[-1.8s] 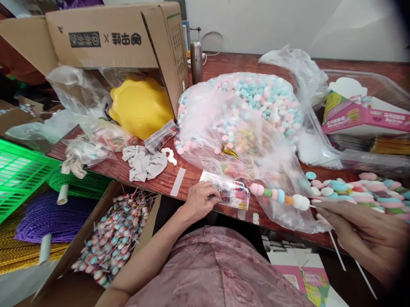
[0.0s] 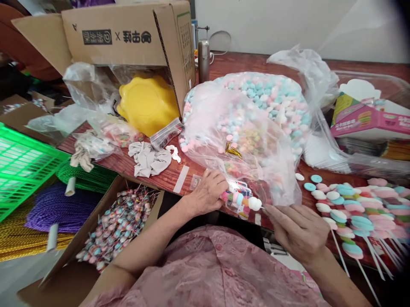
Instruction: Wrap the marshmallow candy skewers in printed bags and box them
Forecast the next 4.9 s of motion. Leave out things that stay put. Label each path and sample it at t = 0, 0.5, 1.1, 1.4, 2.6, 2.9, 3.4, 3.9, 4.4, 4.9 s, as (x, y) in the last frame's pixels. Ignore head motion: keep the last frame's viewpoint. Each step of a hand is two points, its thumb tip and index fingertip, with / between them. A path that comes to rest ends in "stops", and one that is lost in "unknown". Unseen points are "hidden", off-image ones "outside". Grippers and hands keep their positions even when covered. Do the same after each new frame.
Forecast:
marshmallow candy skewer: (239, 200) (226, 196) (223, 199) (225, 196) (213, 188) (214, 185) (210, 193) (206, 194) (206, 197) (197, 190)
clear printed candy bag: (217, 192) (210, 193) (203, 197) (215, 199) (196, 188) (199, 185) (200, 192) (205, 194) (200, 192) (195, 191)
left hand: (221, 194)/(224, 193) (215, 192)/(215, 190) (221, 198)/(219, 196) (231, 221)/(234, 205) (198, 210)/(201, 199) (207, 201)/(205, 194) (212, 212)/(207, 201) (210, 209)/(206, 199) (215, 214)/(210, 206) (199, 203)/(198, 201)
right hand: (273, 212)/(265, 209) (256, 208)/(250, 209) (253, 205)/(246, 204) (259, 197)/(250, 194) (246, 193)/(236, 192) (240, 193)/(235, 192) (239, 197)/(230, 196) (231, 194)/(229, 199) (221, 196)/(218, 202) (235, 187)/(227, 189)

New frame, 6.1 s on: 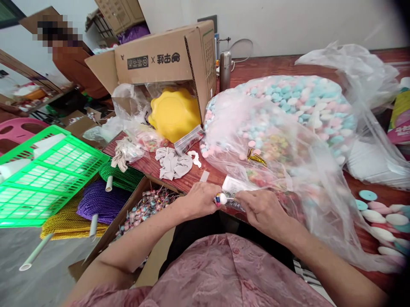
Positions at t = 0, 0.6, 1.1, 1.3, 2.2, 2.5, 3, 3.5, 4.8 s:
marshmallow candy skewer: (218, 199) (216, 207) (217, 211) (215, 206) (219, 209) (229, 201) (227, 215) (214, 232) (219, 200)
clear printed candy bag: (217, 200) (211, 210) (216, 212) (214, 207) (218, 210) (229, 202) (227, 218) (212, 233) (218, 202)
left hand: (219, 204)/(218, 201) (223, 234)/(214, 217) (231, 238)/(218, 219) (232, 228)/(221, 215) (233, 196)/(232, 202) (231, 187)/(233, 187) (236, 194)/(233, 206) (239, 222)/(226, 233) (226, 180)/(225, 186)
right hand: (243, 199)/(240, 205) (259, 197)/(250, 204) (242, 204)/(241, 212) (250, 199)/(245, 207) (239, 194)/(229, 193) (236, 190)/(238, 189) (236, 188)/(231, 191) (242, 215)/(237, 218) (262, 154)/(256, 156)

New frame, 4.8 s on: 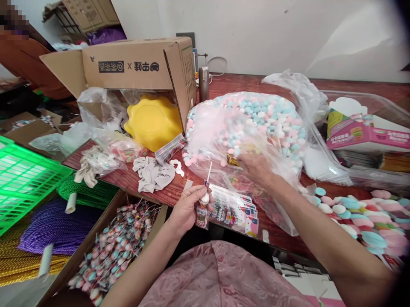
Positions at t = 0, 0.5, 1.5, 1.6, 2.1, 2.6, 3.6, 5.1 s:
marshmallow candy skewer: (203, 211) (223, 200) (219, 200) (217, 200) (221, 208) (228, 208) (206, 243) hidden
clear printed candy bag: (202, 213) (223, 202) (219, 200) (217, 200) (221, 208) (228, 208) (203, 242) hidden
gold twist tie: hidden (241, 164) (239, 190) (246, 186) (219, 193) (227, 192) hidden hidden
left hand: (209, 189)/(209, 196) (234, 179)/(233, 182) (228, 192)/(228, 198) (227, 191)/(228, 195) (224, 199)/(224, 208) (234, 199)/(233, 213) (218, 272)/(215, 258) (152, 231)/(151, 226)
right hand: (240, 162)/(235, 163) (247, 164)/(239, 160) (246, 200)/(245, 199) (248, 198)/(243, 195) (229, 200)/(219, 196) (232, 203)/(232, 206) (236, 264)/(230, 262) (242, 215)/(239, 204)

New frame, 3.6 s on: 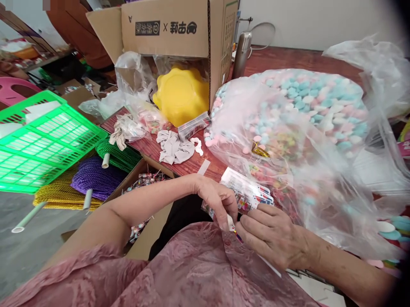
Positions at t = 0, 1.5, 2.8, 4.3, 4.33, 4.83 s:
stack of printed candy bags: (246, 194) (245, 194) (250, 190) (254, 208) (255, 209) (252, 200)
left hand: (229, 241)/(226, 230) (168, 196)/(167, 192) (238, 188)/(237, 190) (240, 199)/(245, 202) (241, 199)/(246, 202) (243, 190)/(244, 190)
right hand: (247, 241)/(239, 238) (257, 203)/(256, 192) (270, 208)/(265, 181) (271, 203)/(267, 207) (271, 204)/(267, 207) (291, 213)/(294, 201)

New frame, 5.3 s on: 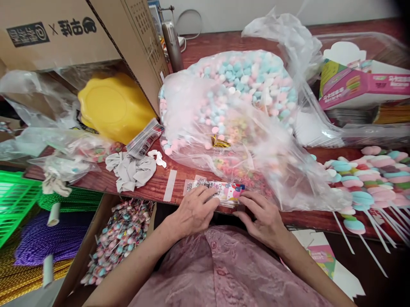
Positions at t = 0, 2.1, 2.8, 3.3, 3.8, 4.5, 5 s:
stack of printed candy bags: (221, 193) (225, 201) stops
marshmallow candy skewer: hidden (272, 196) (267, 200) (289, 220) hidden hidden hidden
marshmallow candy skewer: hidden hidden hidden hidden hidden (349, 155) (308, 186)
left hand: (212, 208)/(219, 202) (215, 200)/(218, 197) (210, 190)/(210, 194) (214, 191)/(215, 190) (215, 191)/(212, 196) (219, 191)/(213, 192) (214, 189)/(215, 194)
right hand: (239, 209)/(235, 200) (335, 220)/(334, 213) (324, 204)/(316, 202) (322, 224)/(313, 228) unknown

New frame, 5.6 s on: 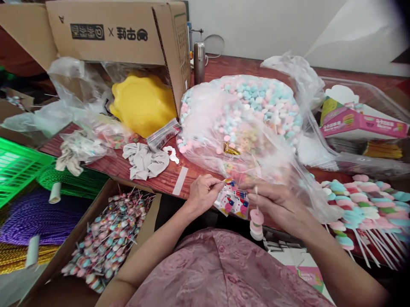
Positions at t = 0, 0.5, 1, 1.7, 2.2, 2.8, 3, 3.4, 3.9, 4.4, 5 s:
marshmallow candy skewer: (256, 224) (245, 222) (278, 210) (277, 209) (255, 197) (240, 195) (239, 195) (232, 192) (237, 187) (229, 189) (226, 192)
clear printed candy bag: (224, 188) (215, 190) (223, 192) (224, 193) (221, 192) (213, 188) (214, 189) (212, 186) (217, 185) (215, 184) (221, 191)
left hand: (223, 184)/(224, 189) (223, 194)/(224, 200) (225, 199)/(224, 202) (228, 198)/(226, 200) (229, 202)/(227, 204) (236, 208)/(236, 192) (229, 205)/(234, 191) (228, 195)/(230, 192) (236, 200)/(229, 194) (230, 194)/(228, 194) (225, 195)/(224, 193)
right hand: (252, 198)/(258, 213) (224, 196)/(237, 207) (318, 202)/(308, 207) (343, 197)/(336, 203) (307, 184)/(301, 187) (295, 194)/(285, 195) (288, 200)/(280, 198) (279, 200)/(271, 198) (290, 193)/(283, 192) (269, 191)/(261, 189) (254, 195)/(248, 201)

